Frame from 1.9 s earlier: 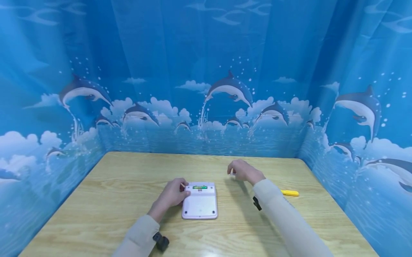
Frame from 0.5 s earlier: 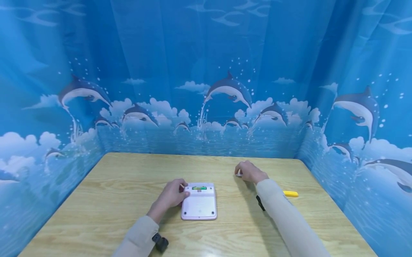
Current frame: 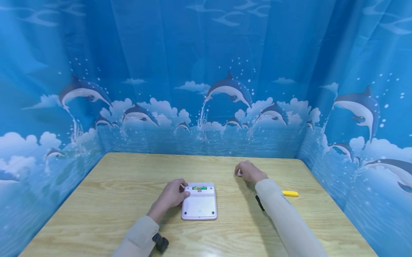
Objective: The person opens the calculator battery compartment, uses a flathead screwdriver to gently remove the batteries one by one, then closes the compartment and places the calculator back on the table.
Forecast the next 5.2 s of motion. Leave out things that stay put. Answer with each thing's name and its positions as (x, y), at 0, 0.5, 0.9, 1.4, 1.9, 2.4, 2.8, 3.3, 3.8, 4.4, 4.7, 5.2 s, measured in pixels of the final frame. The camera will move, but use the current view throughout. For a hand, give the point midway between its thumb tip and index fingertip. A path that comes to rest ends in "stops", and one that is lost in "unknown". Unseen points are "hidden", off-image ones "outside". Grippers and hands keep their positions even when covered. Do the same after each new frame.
yellow-handled screwdriver: (286, 193) (286, 193) (286, 193) (286, 193) (286, 193) (286, 193) (286, 193) (282, 193) (281, 193) (278, 191) (270, 188) (261, 186)
right hand: (238, 175) (237, 175) (237, 174) (250, 177) (263, 181) (273, 186) (281, 191) (284, 194) (284, 195) (281, 191) (273, 190) (261, 186)

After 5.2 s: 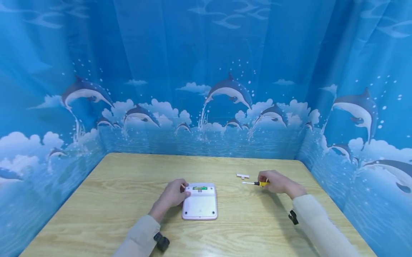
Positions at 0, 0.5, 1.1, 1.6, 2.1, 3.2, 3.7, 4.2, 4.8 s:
yellow-handled screwdriver: (261, 183) (254, 181) (247, 179) (241, 179) (236, 179) (223, 179) (220, 181) (216, 181) (213, 181)
right hand: (261, 186) (254, 184) (244, 182) (237, 183) (233, 182) (221, 182) (219, 183) (218, 182) (215, 179)

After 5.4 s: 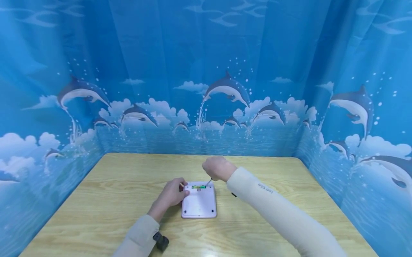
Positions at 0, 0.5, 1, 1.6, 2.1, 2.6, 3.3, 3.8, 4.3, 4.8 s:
yellow-handled screwdriver: (211, 180) (211, 180) (213, 179) (219, 180) (214, 179) (208, 182) (213, 179) (219, 181) stops
right hand: (213, 176) (210, 177) (214, 176) (218, 182) (217, 181) (210, 177) (214, 180) (217, 183) stops

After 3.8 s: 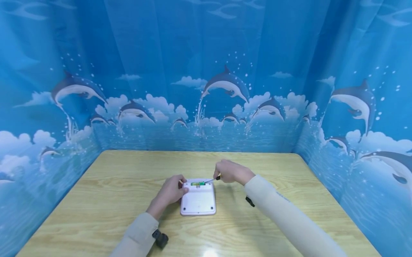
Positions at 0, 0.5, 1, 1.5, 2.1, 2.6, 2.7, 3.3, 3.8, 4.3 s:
yellow-handled screwdriver: (218, 178) (219, 179) (219, 179) (219, 179) (221, 181) (220, 181) (221, 181) (227, 177) (239, 176) (251, 175)
right hand: (216, 180) (217, 180) (217, 180) (218, 180) (221, 184) (221, 184) (222, 184) (228, 182) (238, 180) (249, 177)

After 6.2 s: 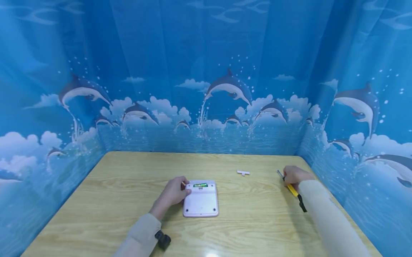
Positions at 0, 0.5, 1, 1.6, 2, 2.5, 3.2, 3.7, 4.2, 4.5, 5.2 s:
right hand: (286, 183) (285, 183) (285, 183) (285, 184) (284, 184) (282, 183) (269, 174) (245, 174) (227, 174) (219, 176) (207, 181)

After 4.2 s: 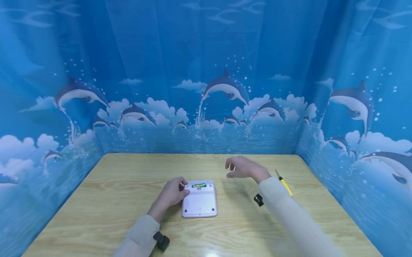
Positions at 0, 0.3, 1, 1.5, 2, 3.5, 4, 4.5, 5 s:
right hand: (225, 174) (218, 176) (206, 181) (201, 183) (198, 185) (197, 188) (197, 188) (199, 186) (202, 186)

